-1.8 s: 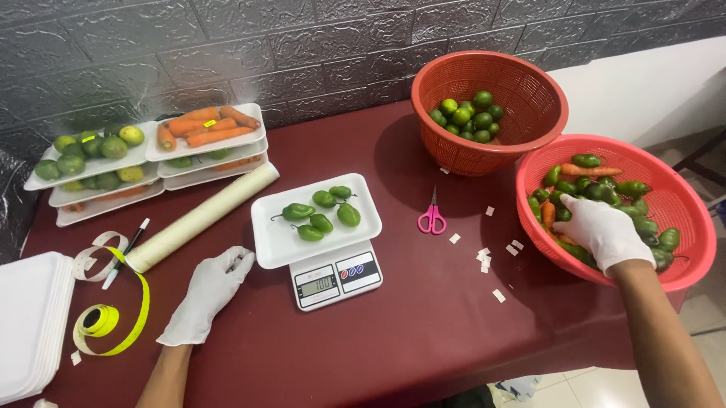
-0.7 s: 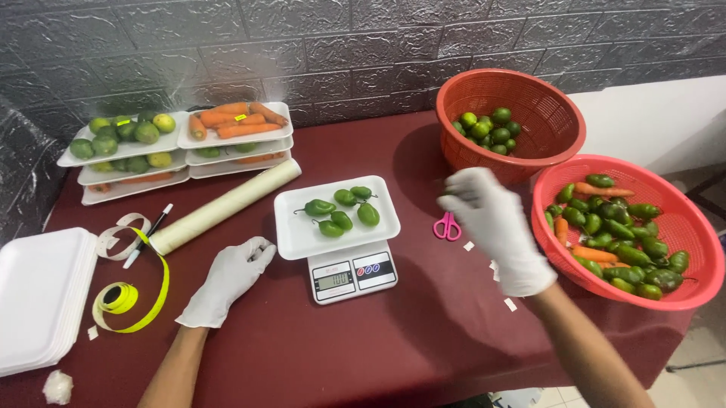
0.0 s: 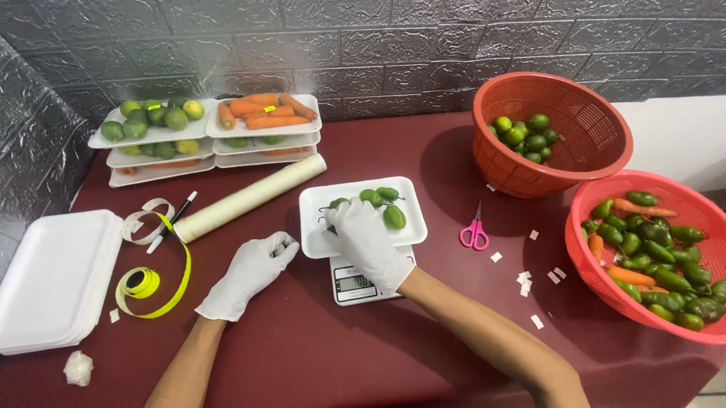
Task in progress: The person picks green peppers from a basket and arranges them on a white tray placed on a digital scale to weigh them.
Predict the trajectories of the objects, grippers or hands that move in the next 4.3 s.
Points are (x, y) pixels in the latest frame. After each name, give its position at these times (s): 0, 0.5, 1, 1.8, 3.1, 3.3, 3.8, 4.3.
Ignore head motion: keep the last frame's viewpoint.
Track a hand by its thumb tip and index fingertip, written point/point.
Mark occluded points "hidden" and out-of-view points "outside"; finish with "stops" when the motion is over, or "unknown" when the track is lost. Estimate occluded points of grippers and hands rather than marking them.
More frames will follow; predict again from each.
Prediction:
plump green pepper: hidden hidden hidden hidden (425, 201) (361, 196) (313, 203) (325, 207)
right hand: (337, 234)/(341, 227) (390, 207)/(394, 200) (616, 209)/(609, 215) (614, 287)/(618, 289) (431, 216)/(409, 183) (374, 203)/(346, 188) (310, 203)/(297, 197) (356, 205)/(317, 208)

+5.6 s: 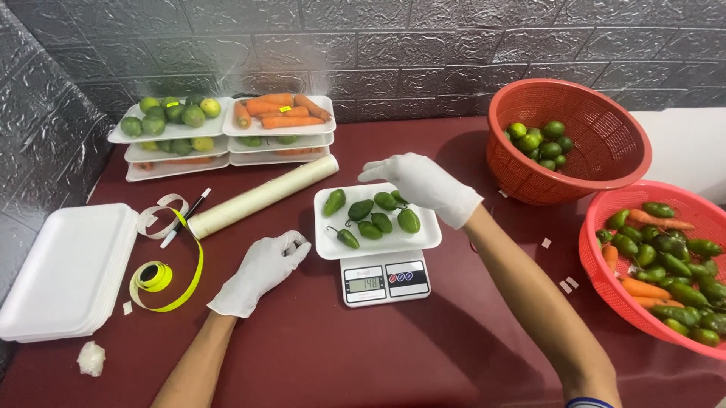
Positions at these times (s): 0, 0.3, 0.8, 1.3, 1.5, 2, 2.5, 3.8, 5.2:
small green pepper: hidden hidden hidden hidden hidden hidden hidden (650, 236) (414, 232)
left hand: (307, 249)/(304, 253) (307, 249)/(304, 252) (306, 248)/(307, 241) (329, 260)/(320, 232) (328, 260)/(319, 233) (312, 244)/(312, 227) (313, 246)/(312, 246) (314, 244)/(314, 228) (314, 243)/(313, 230)
right hand: (398, 182)/(357, 183) (430, 191)/(407, 186) (353, 209)/(332, 196) (337, 219)/(320, 208) (345, 217)/(326, 215) (450, 197)/(428, 189) (644, 244)/(637, 232) (658, 252)/(640, 220) (412, 243)/(423, 227)

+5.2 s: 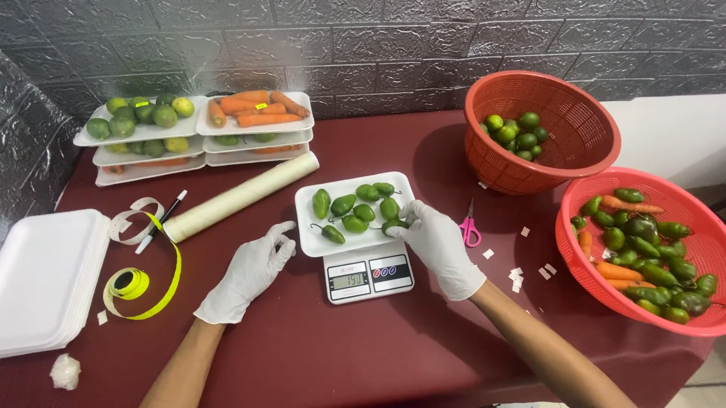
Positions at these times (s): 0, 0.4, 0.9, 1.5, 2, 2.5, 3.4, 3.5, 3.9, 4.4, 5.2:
oval green pepper: hidden hidden hidden hidden (616, 234) (612, 224) (414, 208) (412, 209) (402, 216) stops
left hand: (293, 241)/(292, 229) (294, 241)/(293, 229) (293, 242)/(293, 229) (292, 241)/(292, 227) (293, 241)/(292, 227) (293, 242)/(293, 227) (308, 255)/(296, 209) (305, 257)/(294, 213) (310, 256)/(302, 214) stops
right hand: (392, 237)/(402, 221) (391, 226)/(398, 217) (387, 236)/(402, 228) (521, 198)/(521, 193) (606, 242)/(607, 231) (602, 238)/(602, 223) (404, 208)/(412, 196) (402, 210)/(409, 198) (396, 211)/(403, 204) (403, 209)/(406, 198) (346, 244)/(353, 223)

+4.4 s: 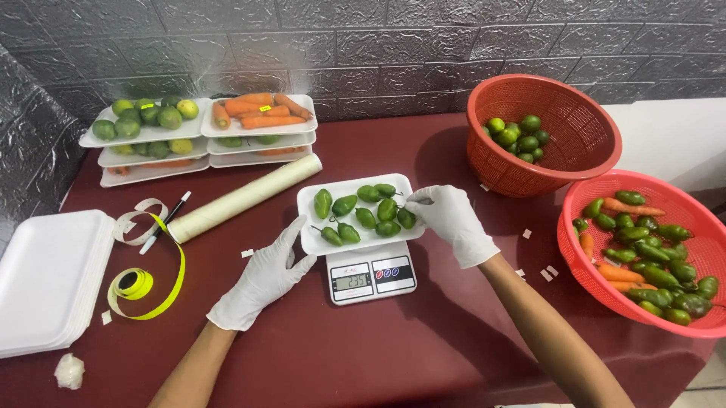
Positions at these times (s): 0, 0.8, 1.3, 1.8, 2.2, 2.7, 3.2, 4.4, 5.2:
left hand: (314, 257)/(306, 215) (313, 261)/(304, 216) (315, 260)/(305, 214) (315, 260)/(305, 215) (315, 260)/(307, 216) (313, 259)/(306, 214) (314, 259)/(306, 217) (299, 250)/(286, 213) (299, 250)/(286, 214)
right hand: (406, 211)/(409, 201) (349, 246)/(356, 226) (354, 237)/(353, 214) (327, 249)/(332, 231) (334, 235)/(338, 229) (409, 174)/(396, 164) (392, 173)/(381, 171) (613, 200)/(601, 192) (653, 243)/(660, 246)

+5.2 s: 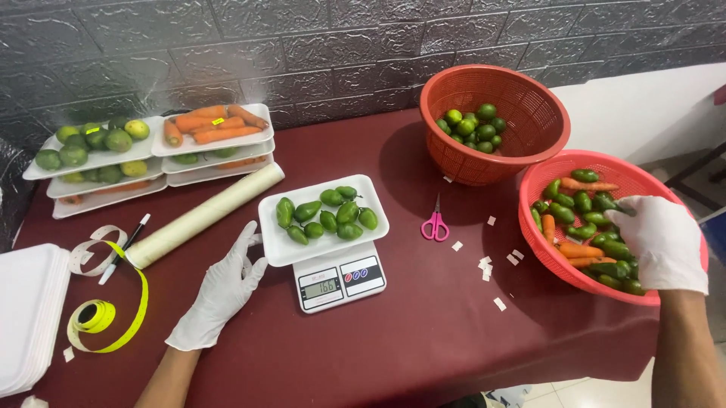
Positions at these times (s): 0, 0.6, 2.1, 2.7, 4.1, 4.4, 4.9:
slim green pepper: (625, 209) (384, 188) (360, 193) stops
round dark green pepper: hidden hidden hidden hidden (554, 195) (395, 211) (279, 235)
right hand: (609, 215)/(616, 217) (384, 202)/(389, 191) (359, 185)/(352, 172) (404, 183)/(397, 173) (543, 205)/(546, 190) (384, 225)/(383, 198) (279, 239)/(286, 229)

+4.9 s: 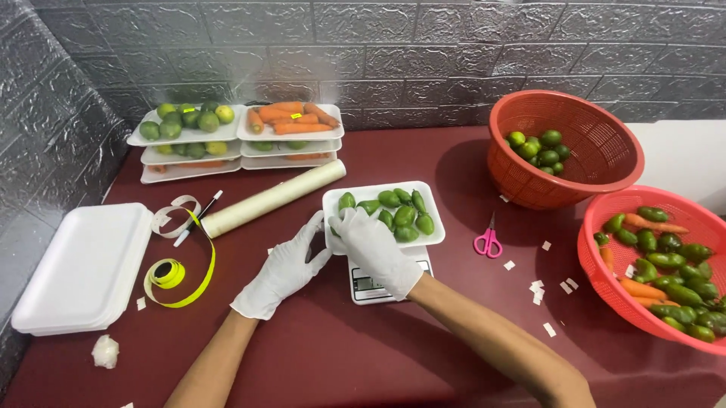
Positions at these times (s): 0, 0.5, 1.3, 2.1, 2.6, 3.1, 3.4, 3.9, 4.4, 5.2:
long dark green pepper: hidden hidden hidden hidden (653, 269) (655, 230) (482, 238) (387, 238) (381, 238) (375, 234)
right hand: (337, 234)/(345, 225) (340, 243)/(341, 228) (408, 207)/(401, 200) (661, 254)/(656, 248) (636, 276)/(642, 266) (636, 242)/(640, 216) (478, 251)/(478, 221) (377, 249)/(381, 232) (390, 249)/(382, 235) (385, 240)/(381, 233)

